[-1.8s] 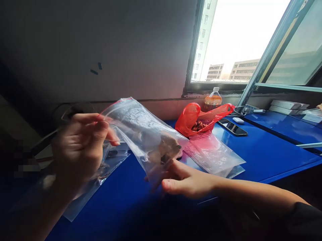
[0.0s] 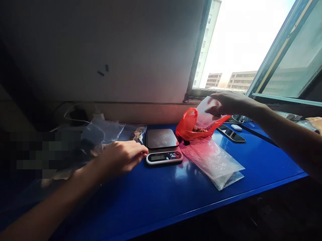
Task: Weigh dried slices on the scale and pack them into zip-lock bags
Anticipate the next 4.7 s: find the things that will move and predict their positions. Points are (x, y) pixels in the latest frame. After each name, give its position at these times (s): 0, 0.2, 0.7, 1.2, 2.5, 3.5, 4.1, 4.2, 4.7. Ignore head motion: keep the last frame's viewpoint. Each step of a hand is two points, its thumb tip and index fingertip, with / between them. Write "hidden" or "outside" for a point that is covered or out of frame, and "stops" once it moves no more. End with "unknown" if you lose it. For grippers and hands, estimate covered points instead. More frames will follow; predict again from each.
clear zip-lock bag: (208, 112) (203, 108) (219, 81) (172, 137) (178, 169) (163, 207) (169, 216) (169, 217) (162, 204)
bunch of brown dried slices: (214, 109) (201, 125) hidden hidden hidden hidden hidden hidden hidden
left hand: (142, 154)/(146, 155) (142, 155)/(146, 157) (144, 156)/(139, 160) (147, 142)/(141, 126) (162, 155)/(160, 153) (155, 161)/(154, 170) (162, 176)/(161, 182) (162, 178)/(160, 185) (153, 166)/(149, 179)
right hand: (208, 111)/(208, 106) (203, 103)/(196, 101) (238, 61)/(233, 64) (191, 132)/(189, 134) (182, 135)/(185, 145) (169, 169)/(166, 165) (170, 178)/(172, 181) (171, 179)/(173, 183) (170, 170)/(170, 173)

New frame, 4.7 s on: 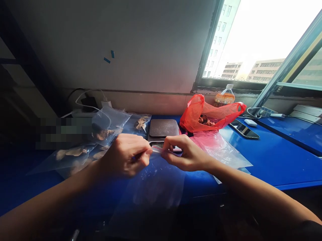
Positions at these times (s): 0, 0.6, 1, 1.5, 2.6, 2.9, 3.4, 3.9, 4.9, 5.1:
clear zip-lock bag: (153, 187) (147, 175) (152, 172) (159, 189) (172, 165) (175, 167) (186, 157) (218, 150) (223, 150) (223, 150)
clear zip-lock bag: (109, 125) (109, 125) (109, 125) (109, 125) (109, 125) (109, 125) (109, 125) (109, 125) (119, 135) (123, 138)
bunch of brown dried slices: (103, 135) (103, 135) (103, 135) (103, 135) (103, 135) (103, 135) (103, 135) (103, 135) (114, 144) (116, 149)
left hand: (148, 152)/(143, 163) (131, 132)/(129, 146) (141, 137)/(141, 140) (151, 151)/(152, 155) (148, 142)/(149, 143) (150, 148)/(150, 149) (146, 143)/(145, 149) (108, 117)/(97, 113) (115, 129)/(115, 119) (121, 125)/(125, 116)
right hand: (165, 157)/(165, 160) (176, 139)/(175, 141) (176, 142)/(177, 145) (168, 152)/(167, 156) (178, 127)/(181, 130) (176, 129)/(181, 130) (198, 121)/(205, 120) (224, 132)/(227, 133) (158, 158)/(157, 163) (160, 154)/(158, 155)

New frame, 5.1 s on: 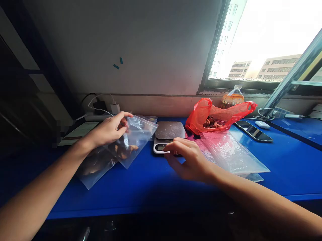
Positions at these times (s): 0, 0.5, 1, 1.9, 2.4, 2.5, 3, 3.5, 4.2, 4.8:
clear zip-lock bag: (132, 139) (155, 162) (152, 171) (152, 179) (158, 174) (160, 174) (158, 180) (154, 184) (153, 185) (151, 187)
bunch of brown dried slices: (125, 150) (136, 178) (131, 182) (128, 186) hidden hidden hidden (129, 194) (128, 194) (131, 200)
left hand: (130, 127)/(134, 118) (156, 148)/(162, 134) (160, 152)/(163, 142) (159, 156)/(165, 155) (159, 157)/(166, 159) (161, 158)/(168, 159) (161, 164)/(169, 166) (163, 165)/(165, 166) (163, 161)/(165, 162) (161, 162)/(162, 165)
right hand: (168, 156)/(165, 157) (171, 143)/(172, 150) (165, 153)/(164, 156) (169, 170)/(166, 162) (171, 165)/(166, 149) (171, 164)/(168, 145) (171, 166)/(171, 147) (171, 164)/(171, 146) (167, 166)/(169, 148) (167, 160)/(167, 152)

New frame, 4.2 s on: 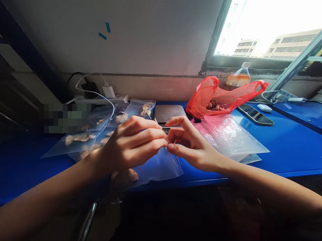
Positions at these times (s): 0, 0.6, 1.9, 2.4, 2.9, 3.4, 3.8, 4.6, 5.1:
clear zip-lock bag: (152, 167) (150, 169) (150, 170) (153, 187) (156, 184) (161, 167) (157, 176) (157, 167) (154, 170)
bunch of brown dried slices: (125, 177) (128, 183) (129, 186) (126, 200) (133, 198) (135, 182) (134, 177) (132, 167) hidden
left hand: (162, 144)/(164, 144) (159, 145)/(161, 147) (160, 143)/(168, 141) (163, 153)/(165, 155) (159, 154)/(162, 158) (163, 155)/(167, 154) (175, 159)/(162, 166) (165, 149)/(162, 156) (163, 152)/(160, 158)
right hand: (166, 148)/(168, 130) (167, 142)/(166, 135) (167, 136)/(177, 147) (166, 157)/(176, 162) (167, 148)/(182, 169) (171, 131)/(181, 151) (162, 163)/(168, 173) (164, 156)/(169, 164) (162, 162)/(170, 168)

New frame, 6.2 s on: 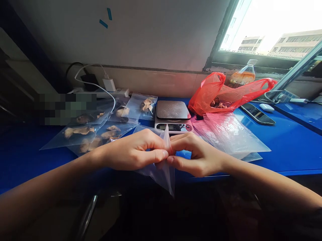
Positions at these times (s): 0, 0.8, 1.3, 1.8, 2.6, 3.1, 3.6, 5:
clear zip-lock bag: (160, 171) (161, 172) (162, 168) (159, 167) (155, 170) (148, 161) (147, 144) (146, 140)
left hand: (168, 158)/(157, 172) (166, 156)/(160, 175) (163, 153)/(151, 167) (163, 154)/(159, 159) (161, 138)/(167, 138) (155, 129)/(157, 129) (150, 121)/(153, 120) (150, 118)/(151, 117)
right hand: (165, 164)/(173, 169) (168, 156)/(175, 173) (170, 154)/(180, 165) (171, 159)/(176, 166) (170, 165)/(177, 172) (163, 154)/(159, 147) (161, 178)/(158, 175) (161, 168)/(164, 170)

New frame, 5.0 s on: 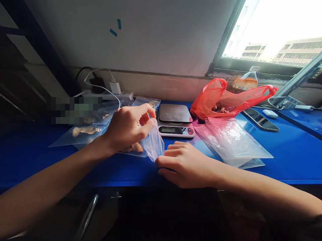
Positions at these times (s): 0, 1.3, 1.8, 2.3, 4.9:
clear zip-lock bag: (148, 142) hidden (195, 123) (214, 129) (198, 122)
bunch of brown dried slices: (132, 147) hidden (213, 148) (237, 149) hidden
right hand: (162, 170)/(165, 173) (154, 182)/(151, 158) (213, 152)/(199, 143) (233, 143)/(235, 135) (216, 114)/(219, 97)

